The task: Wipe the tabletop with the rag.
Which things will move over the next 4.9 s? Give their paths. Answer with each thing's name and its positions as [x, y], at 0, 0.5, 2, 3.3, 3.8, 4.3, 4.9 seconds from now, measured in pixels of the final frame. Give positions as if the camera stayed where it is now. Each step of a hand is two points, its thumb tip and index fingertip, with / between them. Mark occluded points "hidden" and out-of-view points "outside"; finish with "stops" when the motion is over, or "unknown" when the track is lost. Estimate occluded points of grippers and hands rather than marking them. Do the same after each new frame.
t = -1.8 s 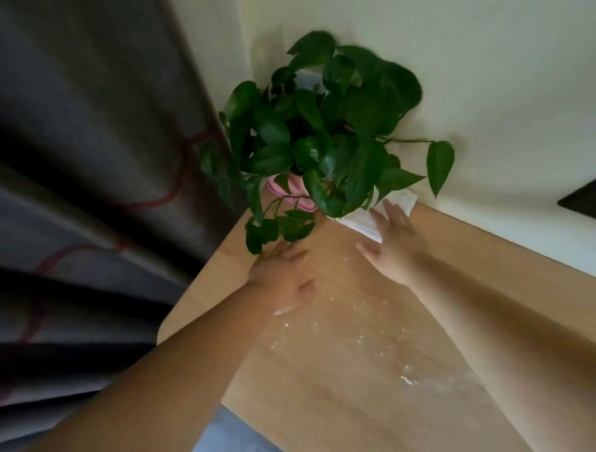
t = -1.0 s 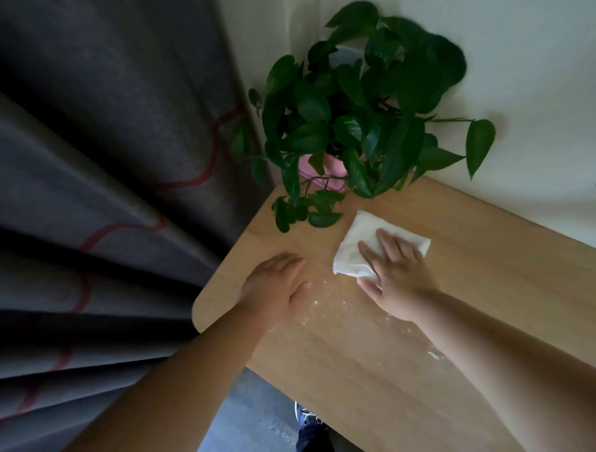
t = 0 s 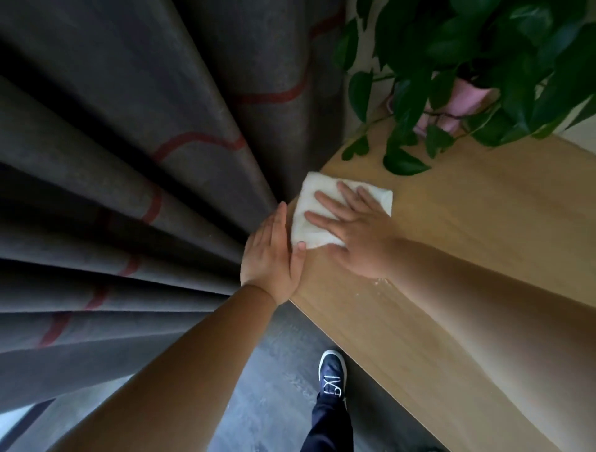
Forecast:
white rag: [337, 211] [450, 355] outside outside outside outside outside
left hand: [301, 240]/[279, 208] [380, 299]/[371, 261] [482, 299]/[483, 261] [589, 297]/[591, 253] [593, 298]/[595, 253] [594, 297]/[592, 256] [427, 333]/[430, 291]
right hand: [329, 245]/[308, 212] [461, 349]/[439, 332] [563, 270]/[571, 226] outside outside outside outside

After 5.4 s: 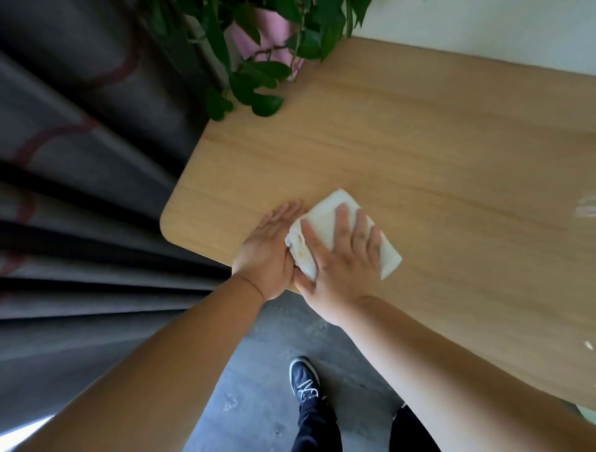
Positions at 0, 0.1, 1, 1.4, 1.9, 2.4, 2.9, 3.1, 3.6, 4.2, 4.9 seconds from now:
white rag: [337, 238] [334, 238] outside outside outside outside outside outside outside outside outside
left hand: [296, 240]/[302, 207] [294, 241]/[293, 204] [507, 224]/[490, 180] [504, 225]/[493, 180] [549, 221]/[536, 175] [552, 209]/[542, 165] [553, 208]/[542, 165] [557, 206]/[546, 164] [554, 208]/[538, 167] [520, 285]/[512, 241] [542, 312]/[535, 271]
right hand: [298, 270]/[308, 223] [298, 272]/[300, 230] outside [589, 176]/[568, 144] outside outside outside outside outside outside outside

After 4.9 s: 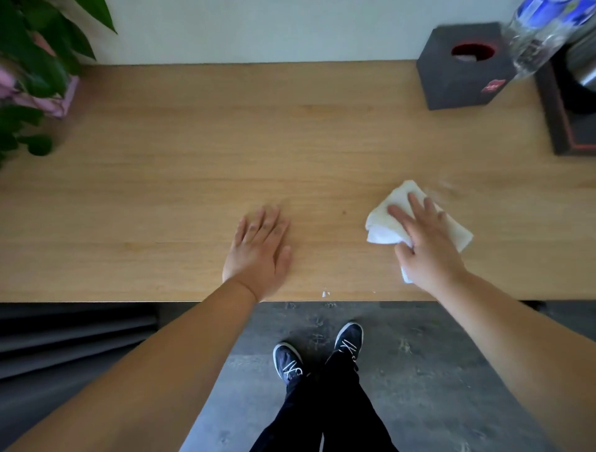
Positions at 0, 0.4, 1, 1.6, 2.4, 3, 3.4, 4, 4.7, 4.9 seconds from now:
white rag: [412, 226] [315, 270] [371, 273] [438, 128] [469, 136] [530, 204] [506, 133] [546, 269] [500, 113] [499, 123]
left hand: [285, 245]/[284, 216] [270, 235]/[271, 215] [317, 248]/[312, 223] [395, 212]/[383, 184] [396, 209]/[385, 182] [396, 208]/[385, 182] [393, 209]/[383, 183] [465, 246]/[450, 217] [467, 235]/[462, 203] [464, 237]/[460, 204]
right hand: [401, 242]/[392, 212] [325, 271]/[299, 254] [393, 263]/[362, 268] [437, 146]/[415, 128] [474, 153]/[446, 138] [553, 195]/[514, 195] [483, 165]/[479, 128] [559, 284]/[534, 261] [485, 128]/[497, 93] [495, 145]/[491, 121]

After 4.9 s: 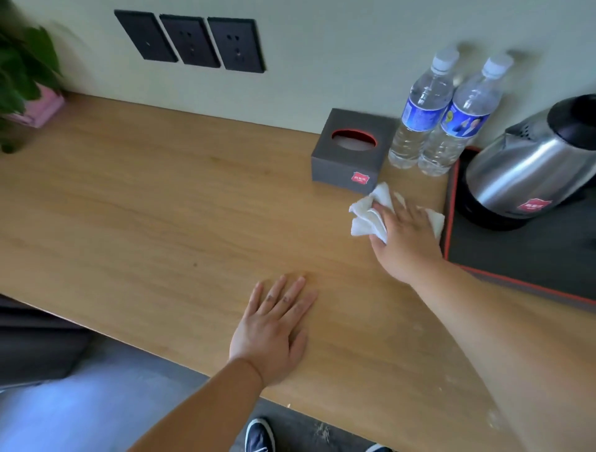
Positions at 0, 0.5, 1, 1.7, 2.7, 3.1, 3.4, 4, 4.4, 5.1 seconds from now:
white rag: [384, 216] [337, 354] outside [446, 312] outside outside [593, 388] outside outside [426, 369]
left hand: [302, 326]/[310, 290] [302, 321]/[310, 290] [305, 321]/[313, 297] [381, 353]/[384, 309] [380, 353]/[384, 309] [447, 375]/[437, 326] [484, 382]/[483, 335] [483, 379]/[479, 332] [497, 388]/[486, 335] [275, 341]/[271, 301]
right hand: [376, 237]/[378, 212] [354, 378]/[329, 338] outside [437, 343]/[406, 312] outside outside [580, 434]/[544, 378] outside outside [390, 390]/[407, 337]

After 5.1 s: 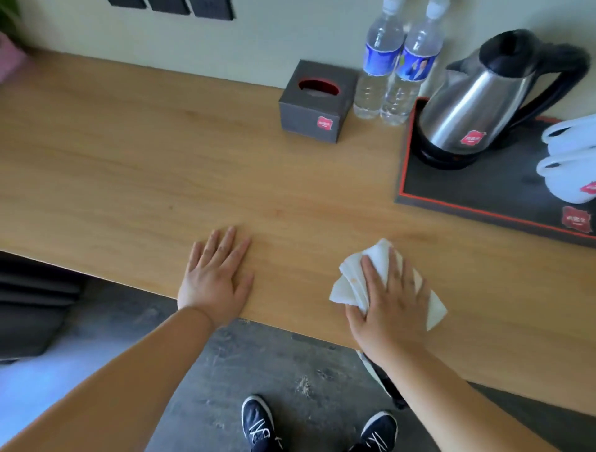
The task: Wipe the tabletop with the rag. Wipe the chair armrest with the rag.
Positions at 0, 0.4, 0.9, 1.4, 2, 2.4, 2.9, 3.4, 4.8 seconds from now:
white rag: [382, 284] [341, 246] [194, 283] [88, 251] hidden hidden hidden hidden outside
left hand: [249, 271]/[244, 237] [173, 249]/[177, 222] [154, 239]/[159, 212] [13, 266]/[26, 238] unknown
right hand: [351, 305]/[366, 260] [342, 251]/[339, 223] [183, 306]/[169, 295] [87, 248]/[87, 255] unknown

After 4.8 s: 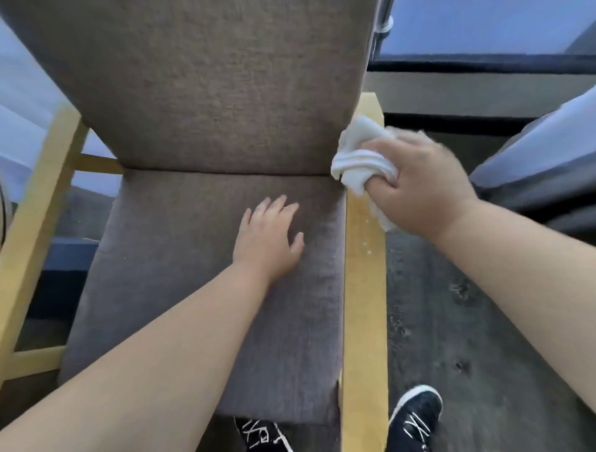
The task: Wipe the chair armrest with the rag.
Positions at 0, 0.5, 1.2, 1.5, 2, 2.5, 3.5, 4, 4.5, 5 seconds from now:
white rag: [365, 164] [355, 161] [367, 316] [345, 248] outside outside [127, 406] outside outside [24, 147]
left hand: [298, 233]/[292, 204] [299, 237]/[291, 207] [292, 321]/[282, 282] [291, 321]/[283, 282] [291, 332]/[281, 293] [291, 347]/[281, 308] [133, 355]/[137, 306] outside outside outside
right hand: [372, 173]/[359, 164] [352, 179]/[330, 171] [379, 327]/[350, 314] [346, 269]/[325, 237] outside outside [138, 401]/[112, 392] outside outside [5, 163]/[34, 149]

